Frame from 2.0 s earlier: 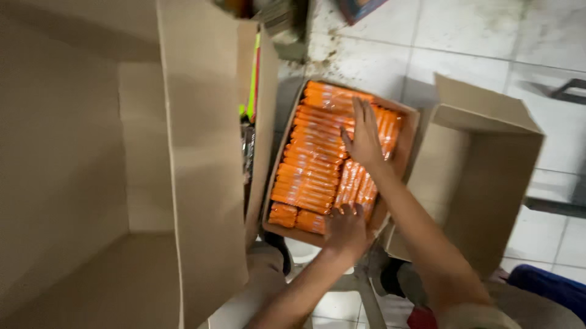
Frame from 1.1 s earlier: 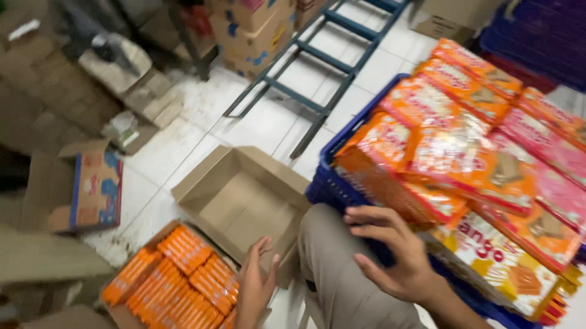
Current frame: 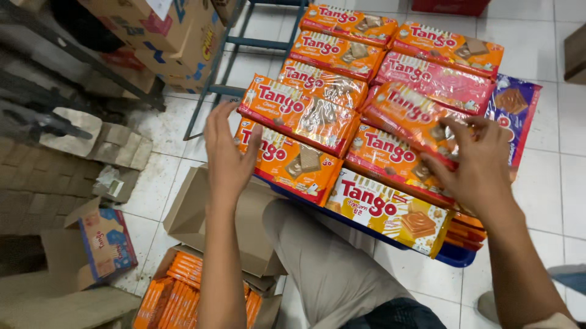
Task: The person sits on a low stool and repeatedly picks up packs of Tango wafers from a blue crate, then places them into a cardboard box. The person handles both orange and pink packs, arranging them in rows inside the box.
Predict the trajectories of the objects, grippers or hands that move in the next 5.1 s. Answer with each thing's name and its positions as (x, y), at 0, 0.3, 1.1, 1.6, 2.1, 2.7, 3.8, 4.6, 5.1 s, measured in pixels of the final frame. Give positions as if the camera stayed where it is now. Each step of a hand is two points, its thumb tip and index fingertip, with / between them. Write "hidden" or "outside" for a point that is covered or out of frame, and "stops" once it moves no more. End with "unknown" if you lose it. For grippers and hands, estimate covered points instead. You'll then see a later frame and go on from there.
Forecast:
orange Tango wafer pack: (421, 123) (426, 171) stops
stack of orange Tango wafer packs: (300, 114) (300, 114) (312, 77) (242, 196) outside (186, 316) (198, 247) outside outside
left hand: (258, 128)/(237, 106) (280, 157)/(248, 130) (338, 172)/(284, 133) (149, 320)/(151, 263) outside outside (227, 301)/(217, 296) (227, 304)/(223, 292) (234, 234)/(226, 203)
right hand: (425, 156)/(445, 120) (375, 149)/(386, 94) (336, 86)/(354, 44) (277, 218)/(273, 187) outside (188, 323)/(167, 328) (202, 268)/(181, 259) (237, 311)/(228, 295) (317, 270)/(335, 207)

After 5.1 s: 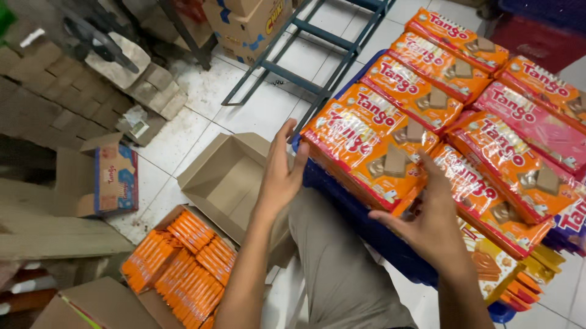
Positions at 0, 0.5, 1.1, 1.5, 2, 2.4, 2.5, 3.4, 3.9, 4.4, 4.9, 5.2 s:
stack of orange Tango wafer packs: (359, 160) (330, 174) (190, 261) (215, 296) (168, 282) (163, 281) stops
left hand: (304, 148)/(294, 123) (275, 170)/(266, 159) (138, 300)/(115, 277) (182, 318)/(182, 310) (181, 296)/(165, 294) (189, 288)/(178, 290) (189, 290)/(176, 291) (190, 290)/(182, 292) (200, 282)/(194, 278) (245, 244)/(242, 230) (307, 152)/(297, 139) (324, 151)/(306, 143)
right hand: (372, 218)/(418, 155) (361, 224)/(397, 165) (220, 256)/(212, 211) (212, 289)/(214, 277) (179, 279)/(163, 269) (173, 276)/(152, 269) (170, 277)/(149, 268) (162, 275)/(141, 264) (212, 219)/(207, 203) (322, 218)/(329, 194) (361, 216)/(375, 184) (360, 218)/(387, 173)

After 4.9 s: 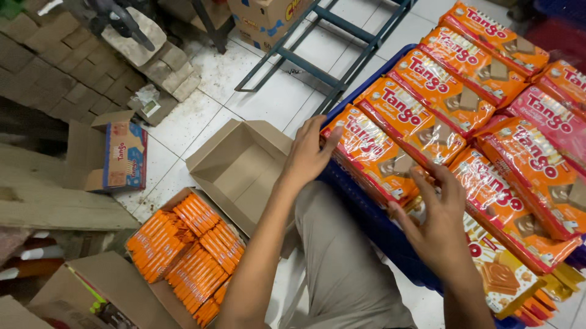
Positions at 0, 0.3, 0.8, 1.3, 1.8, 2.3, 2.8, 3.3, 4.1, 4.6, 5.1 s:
stack of orange Tango wafer packs: (371, 157) (375, 156) (380, 155) (318, 180) (244, 253) (190, 278) (176, 282) (174, 279) (164, 283) (173, 278) (178, 274)
left hand: (339, 131)/(325, 118) (356, 132)/(336, 122) (375, 127)/(341, 113) (279, 169)/(262, 138) (186, 273)/(187, 251) (132, 310)/(134, 293) (141, 287)/(149, 282) (146, 278)/(143, 282) (182, 279)/(173, 289) (182, 279)/(173, 289) (182, 282)/(178, 287)
right hand: (393, 204)/(412, 170) (390, 205)/(427, 160) (391, 207)/(430, 161) (398, 211)/(435, 166) (264, 242)/(259, 218) (199, 248)/(205, 246) (176, 279)/(170, 267) (165, 287)/(159, 273) (167, 281)/(149, 277) (174, 278)/(162, 283) (188, 261)/(168, 245)

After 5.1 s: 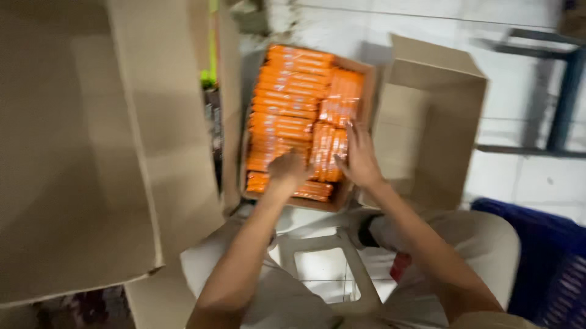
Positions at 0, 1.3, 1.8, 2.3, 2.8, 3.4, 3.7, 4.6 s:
left hand: (310, 162)/(292, 155) outside outside outside outside outside outside outside/(426, 296)
right hand: (335, 154)/(346, 122) (528, 244)/(539, 237) (498, 231)/(511, 228) (525, 251)/(526, 245) (482, 225)/(484, 225) (518, 236)/(532, 234) (521, 234)/(526, 229) outside/(532, 280)

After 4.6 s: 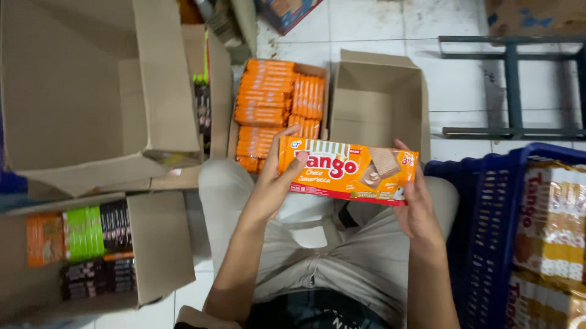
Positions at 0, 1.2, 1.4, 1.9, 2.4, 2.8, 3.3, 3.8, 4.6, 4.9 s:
stack of orange Tango wafer packs: (348, 171) (293, 168) (290, 186) (274, 145) (262, 141) (261, 141) (258, 138) (255, 128) stops
left hand: (303, 154)/(296, 127) (258, 152)/(261, 150) (267, 170)/(269, 170) (251, 147)/(251, 125) (231, 122)/(233, 119) (233, 123)/(234, 119) (252, 140)/(258, 122) (259, 132)/(264, 119) (486, 182)/(495, 160) (565, 210)/outside
right hand: (415, 185)/(402, 145) (311, 158)/(310, 154) (297, 174)/(298, 176) (285, 152)/(282, 131) (274, 146)/(272, 128) (270, 145)/(267, 128) (267, 160)/(263, 136) (379, 158)/(389, 134) (434, 172)/(438, 168) (460, 168)/(463, 170)

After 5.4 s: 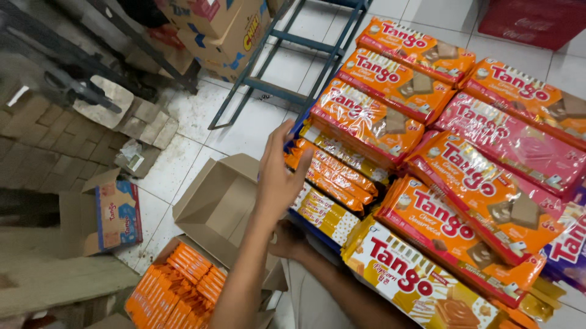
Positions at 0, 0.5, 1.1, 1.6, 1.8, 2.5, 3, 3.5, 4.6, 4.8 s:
stack of orange Tango wafer packs: (368, 121) (365, 127) (307, 169) (188, 324) outside outside outside outside (162, 272) (165, 272)
left hand: (312, 150)/(292, 123) (335, 119)/(316, 116) (271, 166)/(242, 140) outside/(153, 328) outside outside outside outside (209, 315)/(210, 307) (209, 314)/(209, 309)
right hand: (266, 241)/(275, 238) (264, 245)/(272, 238) (268, 233)/(269, 233) (271, 230)/(268, 223) (240, 263)/(238, 261) outside outside (167, 313)/(174, 287) (165, 287)/(173, 263) (165, 287)/(177, 260)

